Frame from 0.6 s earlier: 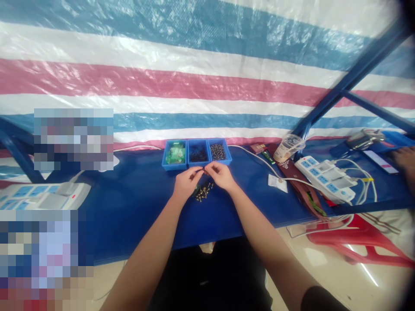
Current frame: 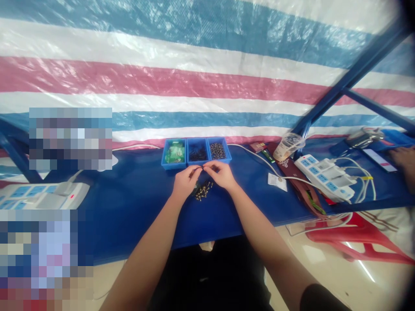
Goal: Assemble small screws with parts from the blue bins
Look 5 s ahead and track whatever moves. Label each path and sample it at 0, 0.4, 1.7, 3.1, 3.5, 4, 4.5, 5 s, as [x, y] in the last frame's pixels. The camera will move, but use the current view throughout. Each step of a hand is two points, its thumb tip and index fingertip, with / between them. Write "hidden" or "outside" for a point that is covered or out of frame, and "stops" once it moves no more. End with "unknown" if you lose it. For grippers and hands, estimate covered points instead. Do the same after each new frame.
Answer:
smartphone: [73, 143] hidden [86, 149] [72, 142] stops
left hand: [200, 171]/[200, 169] [193, 168]/[196, 167] [113, 157]/[103, 156] [202, 175]/[203, 172] [200, 173]/[201, 169] stops

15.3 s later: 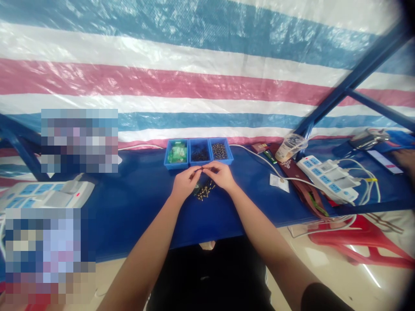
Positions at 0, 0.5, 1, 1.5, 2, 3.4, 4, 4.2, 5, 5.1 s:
right hand: [204, 170]/[203, 168] [205, 168]/[204, 167] [205, 169]/[204, 166] [205, 169]/[204, 169] [206, 168]/[205, 170] [207, 173]/[205, 170] [214, 159]/[213, 156] [211, 161]/[210, 158] [203, 176]/[199, 175] [204, 173]/[201, 171]

